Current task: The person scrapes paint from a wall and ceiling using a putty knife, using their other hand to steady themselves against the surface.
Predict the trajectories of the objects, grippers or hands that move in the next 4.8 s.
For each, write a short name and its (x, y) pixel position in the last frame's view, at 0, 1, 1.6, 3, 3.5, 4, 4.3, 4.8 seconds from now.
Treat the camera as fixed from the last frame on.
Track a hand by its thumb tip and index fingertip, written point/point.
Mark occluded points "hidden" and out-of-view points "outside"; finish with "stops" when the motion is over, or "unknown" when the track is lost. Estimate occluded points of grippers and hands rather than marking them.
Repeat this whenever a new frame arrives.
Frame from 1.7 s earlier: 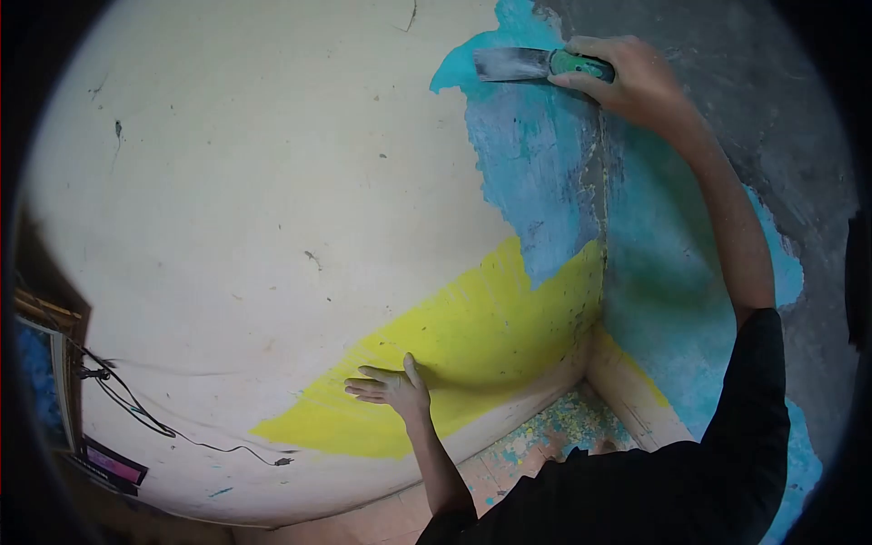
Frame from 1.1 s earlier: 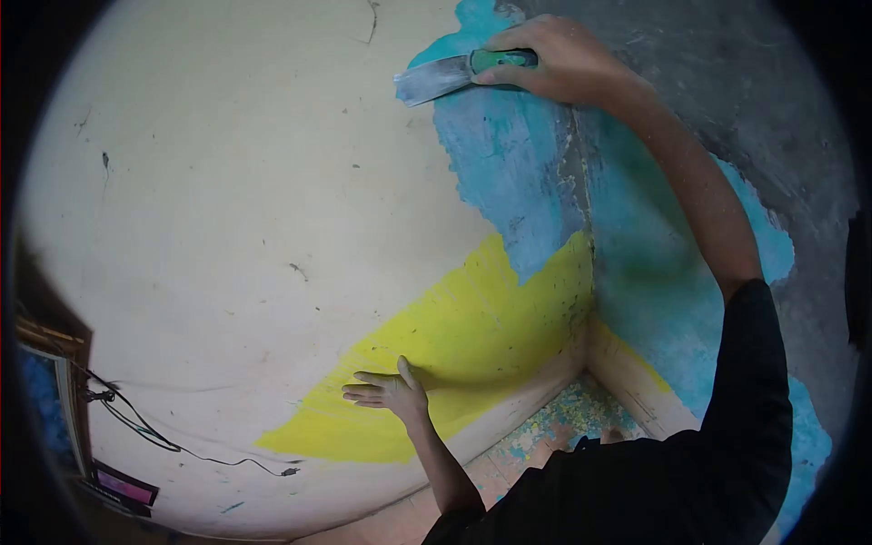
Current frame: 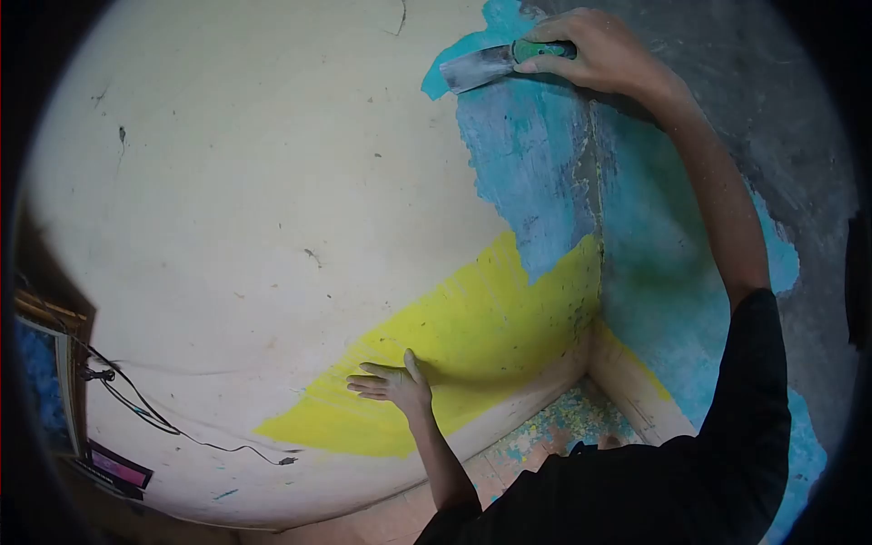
green-handled putty knife: (508, 56) (489, 84) (518, 68) (511, 67) (526, 61) (523, 75) (523, 92) (530, 175)
right hand: (532, 65)/(546, 52) (511, 92)/(511, 63) (532, 83)/(541, 56) (529, 81)/(533, 53) (537, 80)/(541, 52) (540, 89)/(547, 61) (537, 112)/(549, 94) (530, 194)/(540, 191)

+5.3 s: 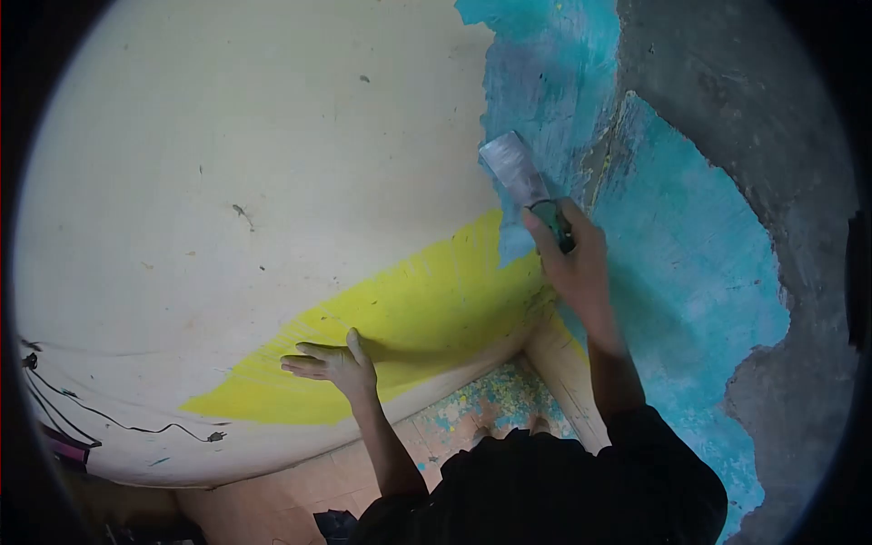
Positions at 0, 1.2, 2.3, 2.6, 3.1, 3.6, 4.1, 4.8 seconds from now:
green-handled putty knife: (534, 199) (489, 234) (516, 200) (511, 179) (521, 188) (514, 186) (517, 140) (527, 139)
left hand: (352, 331)/(291, 348) (499, 311)/(471, 279) (529, 229)/(543, 243) (524, 211)/(536, 231) (538, 219)/(553, 237) (539, 210)/(549, 231) (545, 170)/(552, 209) (554, 172)/(560, 200)
right hand: (530, 220)/(543, 227) (480, 241)/(469, 244) (515, 164)/(493, 204) (509, 141)/(487, 180) (516, 143)/(500, 188) (508, 144)/(491, 183) (510, 92)/(484, 139) (528, 90)/(502, 142)

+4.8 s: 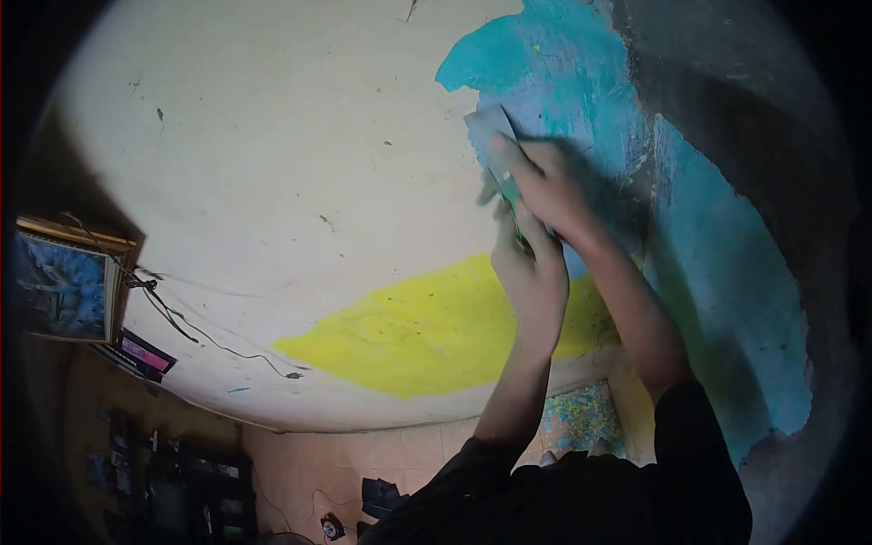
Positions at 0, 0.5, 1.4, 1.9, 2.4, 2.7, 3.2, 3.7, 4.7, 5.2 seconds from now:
green-handled putty knife: (504, 178) (487, 145) (499, 167) (500, 166) (488, 138) (475, 95) (497, 123) (565, 302) (574, 277) (568, 272)
left hand: (523, 206)/(546, 229) (514, 182)/(539, 202) (519, 193)/(544, 220) (523, 190)/(544, 213) (505, 159)/(528, 193) (500, 119)/(527, 160) (515, 148)/(535, 177) (555, 325)/(565, 318) (578, 299)/(595, 297) (591, 288)/(597, 279)
right hand: (496, 140)/(489, 181) (480, 108)/(474, 153) (491, 123)/(485, 165) (485, 115)/(479, 158) (474, 91)/(466, 132) (460, 50)/(455, 95) (484, 72)/(481, 112) (560, 273)/(569, 291) (567, 265)/(571, 276) (561, 251)/(561, 258)

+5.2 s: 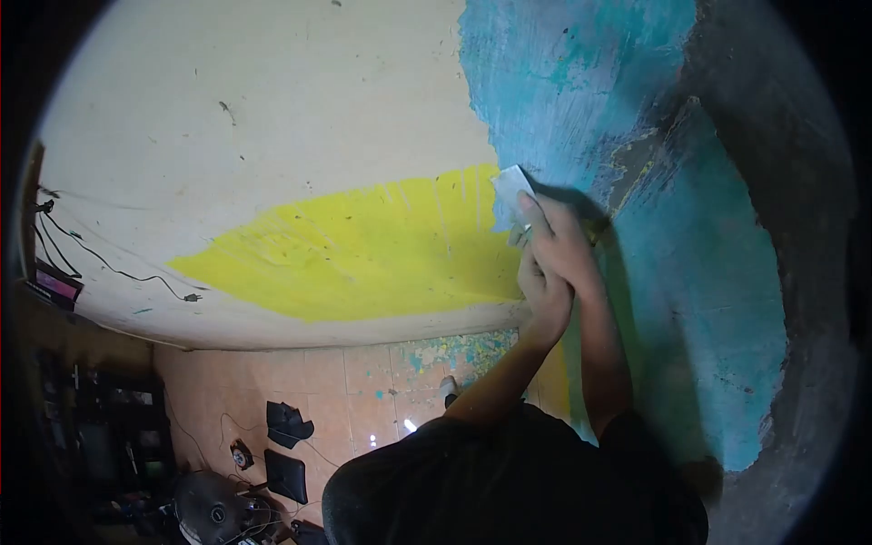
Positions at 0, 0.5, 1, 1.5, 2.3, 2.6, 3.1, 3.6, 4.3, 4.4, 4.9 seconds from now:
green-handled putty knife: (526, 225) (520, 234) (502, 207) (503, 243) (492, 224) (489, 213) (487, 211) (481, 220) (475, 227) (476, 227) (492, 202)
left hand: (549, 250)/(556, 242) (527, 253)/(538, 248) (513, 237)/(524, 237) (504, 260)/(510, 257) (497, 249)/(503, 246) (494, 238)/(504, 244) (495, 236)/(509, 249) (487, 248)/(497, 260) (479, 248)/(489, 265) (482, 255)/(494, 270) (497, 234)/(511, 246)
right hand: (526, 200)/(520, 206) (514, 201)/(512, 219) (508, 175)/(495, 205) (508, 209)/(495, 231) (500, 188)/(490, 217) (495, 176)/(485, 205) (492, 171)/(482, 205) (492, 181)/(482, 215) (481, 185)/(473, 213) (484, 188)/(475, 220) (493, 166)/(490, 200)

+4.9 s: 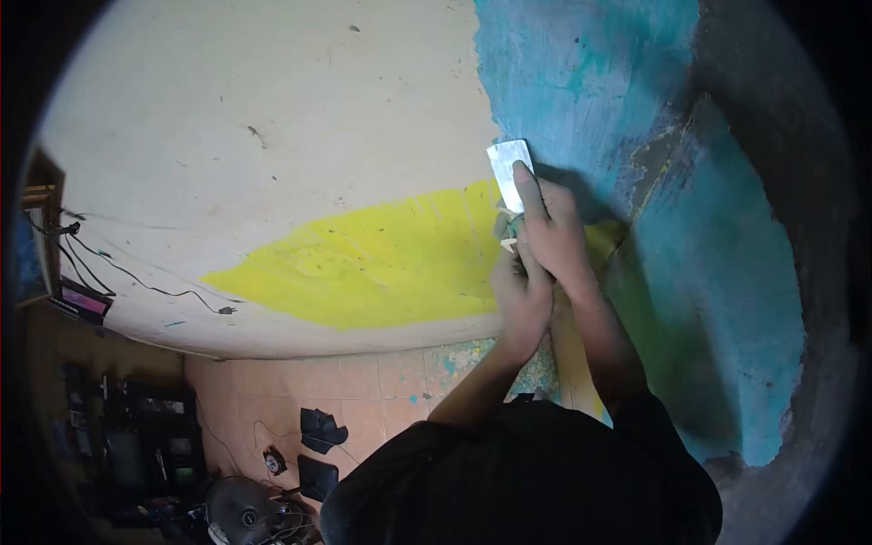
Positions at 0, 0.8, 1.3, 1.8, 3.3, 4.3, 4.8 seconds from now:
green-handled putty knife: (519, 210) (513, 208) (504, 201) (510, 211) (502, 191) (499, 186) (496, 164)
left hand: (526, 241)/(540, 251) (519, 233)/(534, 252) (510, 223)/(524, 246) (511, 232)/(532, 242) (506, 213)/(523, 233) (504, 203)/(520, 229) (500, 194)/(516, 213)
right hand: (518, 175)/(517, 208) (515, 164)/(510, 207) (512, 154)/(499, 185) (510, 181)/(512, 198) (505, 143)/(517, 181) (504, 134)/(518, 173) (498, 111)/(519, 152)

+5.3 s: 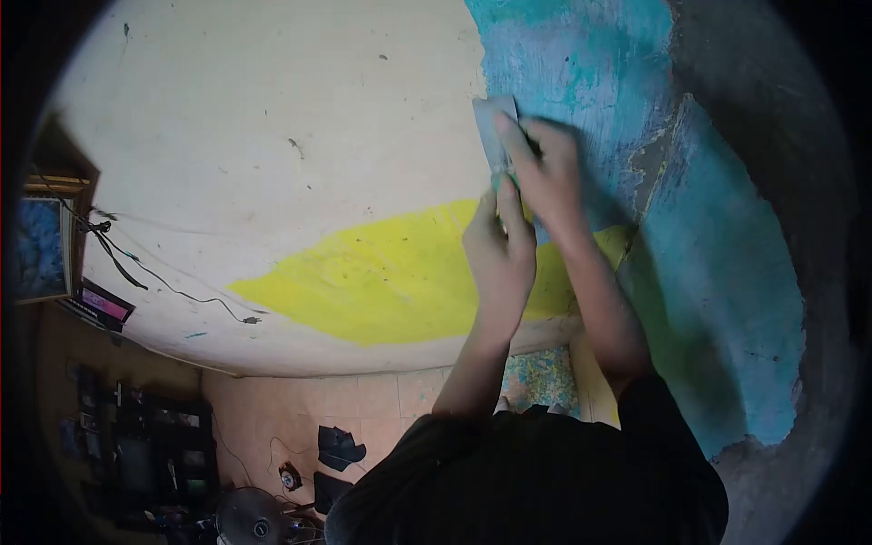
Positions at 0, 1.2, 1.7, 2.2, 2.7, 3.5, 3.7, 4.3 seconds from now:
green-handled putty knife: (501, 170) (494, 135) (488, 135) (495, 124) (501, 121) (497, 121) (488, 92) (499, 102)
left hand: (507, 188)/(527, 216) (504, 154)/(524, 188) (496, 145)/(513, 177) (504, 136)/(528, 164) (507, 127)/(533, 165) (505, 124)/(525, 161) (495, 101)/(519, 137) (505, 115)/(533, 167)
right hand: (503, 122)/(522, 160) (489, 82)/(516, 125) (485, 79)/(502, 123) (496, 72)/(511, 121) (501, 77)/(482, 108) (513, 111)/(478, 127) (515, 76)/(471, 106) (518, 95)/(487, 132)

